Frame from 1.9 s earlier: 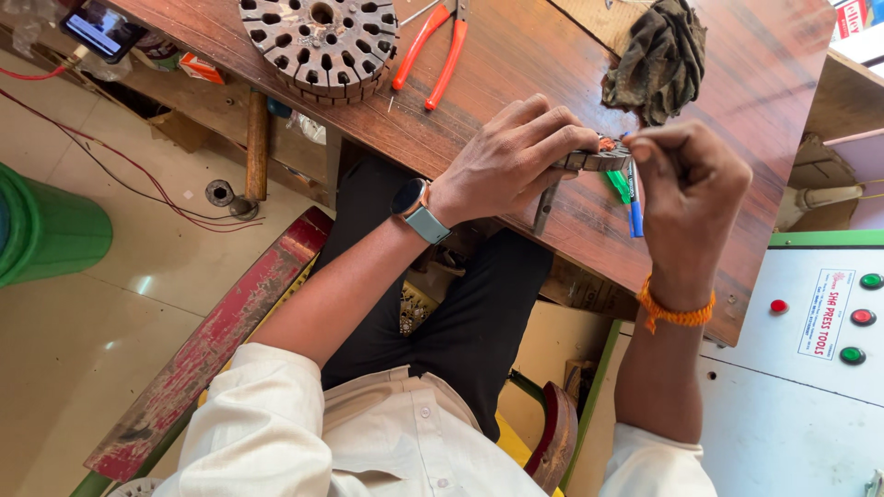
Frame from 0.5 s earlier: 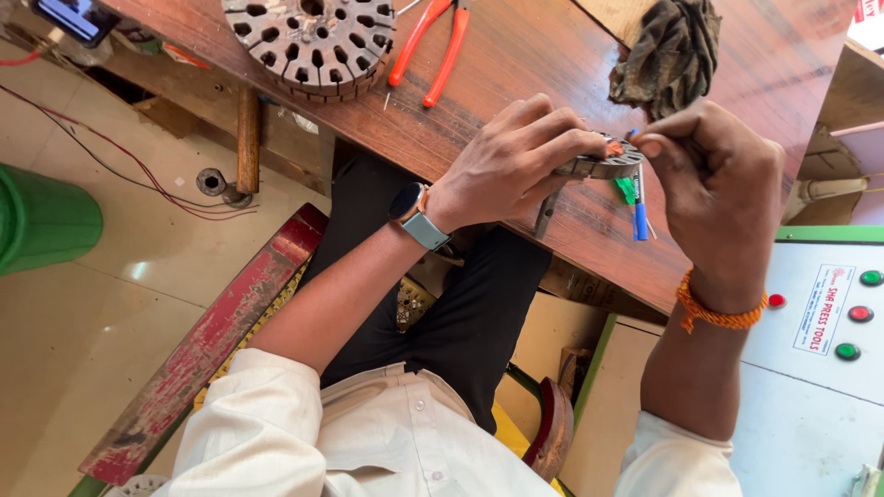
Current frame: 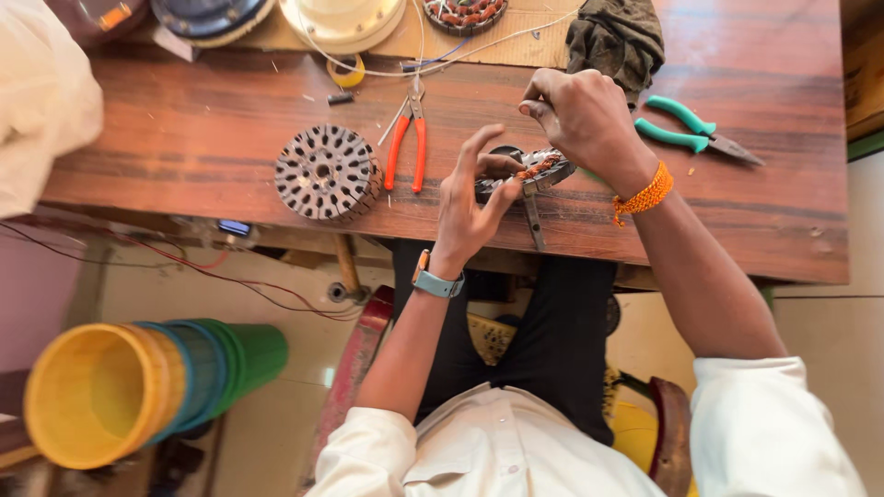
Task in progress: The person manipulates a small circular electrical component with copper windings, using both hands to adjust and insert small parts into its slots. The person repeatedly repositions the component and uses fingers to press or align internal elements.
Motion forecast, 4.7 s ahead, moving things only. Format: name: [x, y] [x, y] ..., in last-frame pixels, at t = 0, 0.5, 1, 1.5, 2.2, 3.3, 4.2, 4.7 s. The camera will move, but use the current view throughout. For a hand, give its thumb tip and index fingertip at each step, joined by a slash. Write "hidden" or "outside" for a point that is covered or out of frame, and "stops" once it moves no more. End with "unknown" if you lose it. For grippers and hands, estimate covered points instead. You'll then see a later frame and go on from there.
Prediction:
slotted metal stator with copper windings and shaft: [528, 174] [520, 176] [523, 173] [512, 175] [536, 187] [523, 181] [536, 180] [546, 178]
left hand: [527, 180]/[511, 136] [500, 163]/[507, 154] [502, 153]/[511, 141] [491, 162]/[500, 152] [504, 186]/[522, 174] [526, 200]/[525, 172] [537, 202]/[519, 175] [543, 205]/[526, 176]
right hand: [521, 103]/[532, 98] [538, 188]/[533, 187] [528, 222]/[522, 218] [525, 240]/[521, 236] [546, 238]/[535, 226] [559, 248]/[552, 246] [560, 162]/[563, 164] [580, 191]/[582, 189]

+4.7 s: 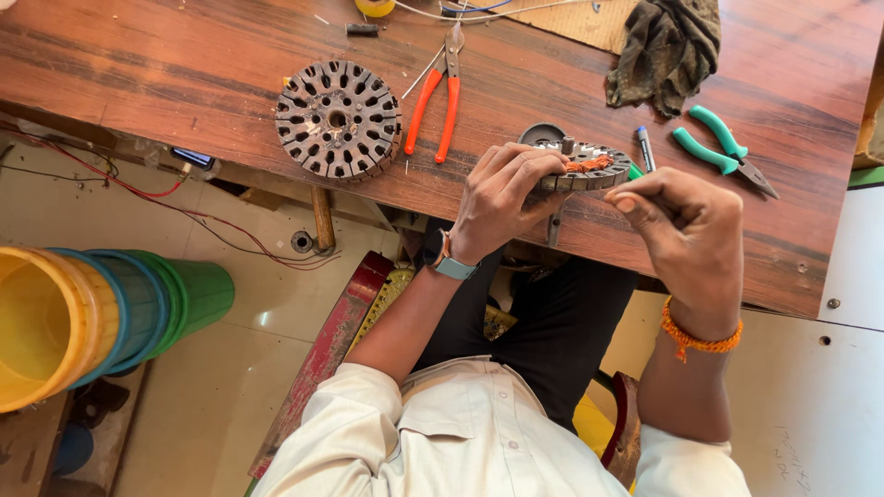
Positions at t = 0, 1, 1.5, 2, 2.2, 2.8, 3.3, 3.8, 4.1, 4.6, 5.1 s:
slotted metal stator with copper windings and shaft: [575, 168] [554, 162] [554, 160] [564, 163] [562, 162] [571, 163] stops
left hand: [561, 195]/[558, 163] [537, 139]/[544, 127] [538, 144]/[545, 129] [552, 189]/[569, 152] [546, 184]/[561, 153] [557, 189]/[554, 162] [561, 187]/[557, 159] [563, 188]/[559, 158] [574, 168]/[559, 144] [561, 153]/[571, 139] [561, 152]/[569, 140]
right hand: [615, 193]/[616, 190] [578, 208]/[569, 203] [549, 225]/[541, 224] [561, 259]/[552, 253] [620, 241]/[602, 235] [630, 185]/[618, 161] [658, 195]/[645, 171] [620, 130]/[599, 110] [600, 124]/[580, 101] [584, 204]/[576, 191] [561, 215]/[554, 202]

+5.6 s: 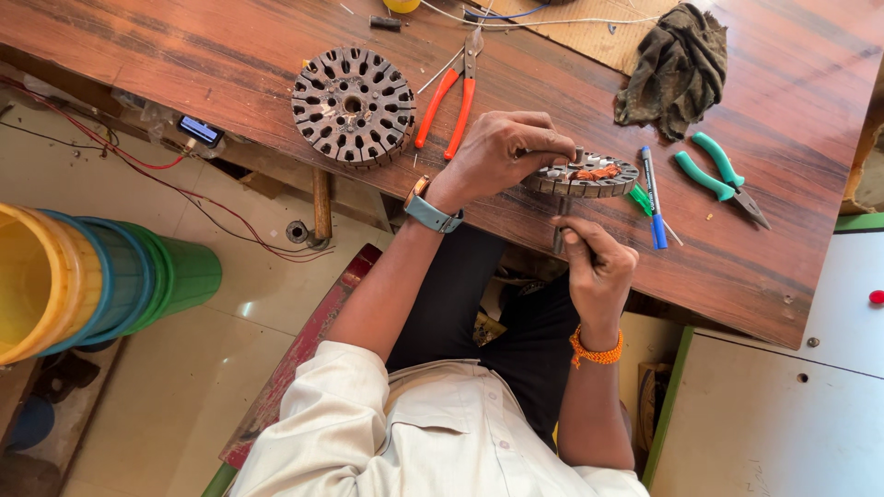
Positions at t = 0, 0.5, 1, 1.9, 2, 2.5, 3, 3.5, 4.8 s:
slotted metal stator with copper windings and shaft: [581, 175] [581, 177] [582, 179] [585, 190] [585, 191] [568, 185] [534, 126] [539, 138] [583, 183]
left hand: [566, 160]/[576, 152] [567, 164]/[581, 153] [566, 171]/[580, 161] [553, 219]/[571, 180] [551, 222]/[569, 181] [547, 205]/[562, 163] [522, 140]/[522, 84] [520, 151]/[522, 95] [556, 206]/[568, 170]
right hand: [566, 227]/[559, 217] [564, 246]/[558, 236] [560, 263]/[555, 252] [607, 265]/[612, 252] [573, 251]/[593, 235] [552, 226]/[560, 226] [576, 224]/[563, 228] [545, 235]/[541, 226] [629, 234]/[624, 213]

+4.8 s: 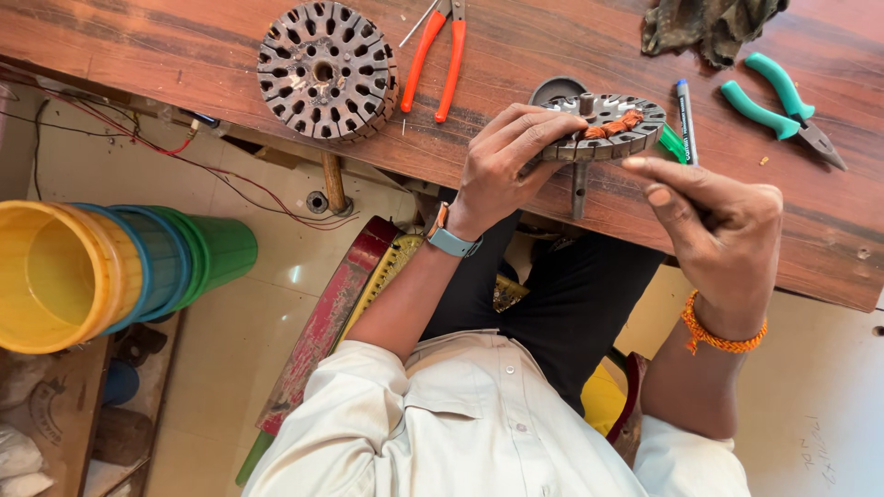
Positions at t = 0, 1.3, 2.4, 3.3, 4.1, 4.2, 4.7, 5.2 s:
left hand: [569, 157]/[577, 116] [575, 157]/[584, 116] [574, 152]/[578, 116] [595, 159]/[579, 118] [607, 103]/[604, 79] [594, 110]/[601, 93] [583, 105]/[599, 92] [595, 163]/[596, 111]
right hand: [650, 186]/[644, 162] [658, 157]/[646, 132] [650, 149]/[640, 126] [652, 122]/[638, 103] [623, 110]/[615, 97] [616, 149]/[611, 139] [574, 188]/[568, 185] [634, 220]/[623, 214]

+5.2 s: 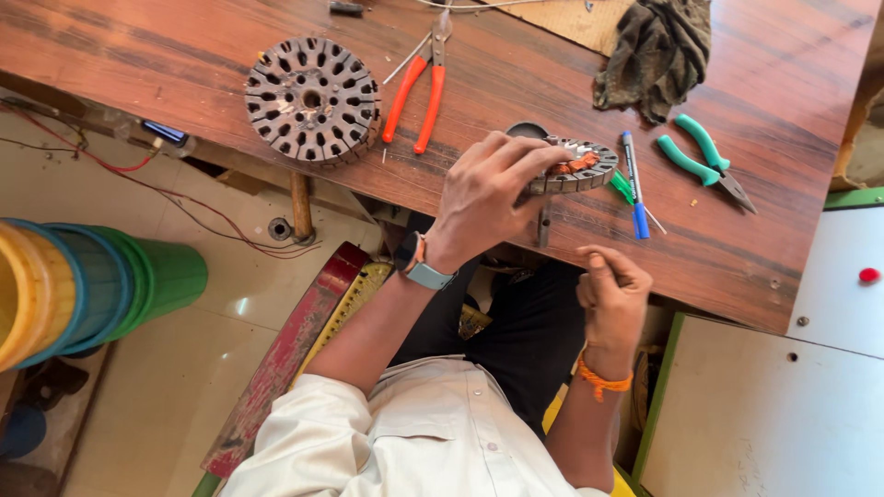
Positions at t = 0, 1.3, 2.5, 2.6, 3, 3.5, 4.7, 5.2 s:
slotted metal stator with copper windings and shaft: [565, 167] [564, 164] [565, 164] [565, 163] [559, 162] [549, 163] stops
left hand: [560, 200]/[561, 153] [587, 178]/[545, 153] [552, 160]/[566, 142] [550, 160]/[565, 142] [542, 160]/[560, 145] [517, 160]/[538, 146] [528, 177]/[560, 140] [546, 183]/[572, 143]
right hand: [592, 255]/[582, 250] [593, 121]/[578, 106] [541, 218]/[536, 216] [542, 216]/[537, 214] [531, 219]/[525, 216] [539, 221]/[521, 201] [569, 195]/[578, 190] [593, 146]/[594, 150]

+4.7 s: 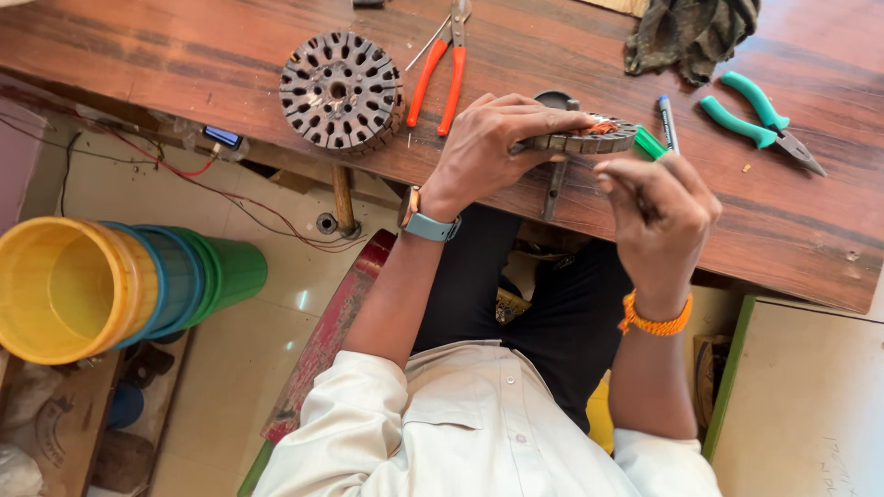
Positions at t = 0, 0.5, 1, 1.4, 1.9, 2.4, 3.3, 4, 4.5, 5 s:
slotted metal stator with copper windings and shaft: [579, 135] [578, 139] [601, 137] stops
left hand: [559, 155]/[590, 113] [578, 160]/[603, 115] [601, 117]/[606, 108] [571, 123]/[590, 112] [591, 174]/[601, 106] [585, 161]/[575, 124] [584, 117]/[590, 103] [592, 181]/[594, 112] [578, 162]/[575, 123] [577, 166]/[575, 129]
right hand: [602, 170]/[611, 165] [626, 117]/[626, 120] [625, 95]/[638, 96] [586, 169]/[593, 164] [599, 215]/[603, 213] [632, 127]/[640, 133] [599, 146]/[605, 140] [592, 216]/[593, 213] [634, 133]/[643, 136] [640, 128]/[648, 122]

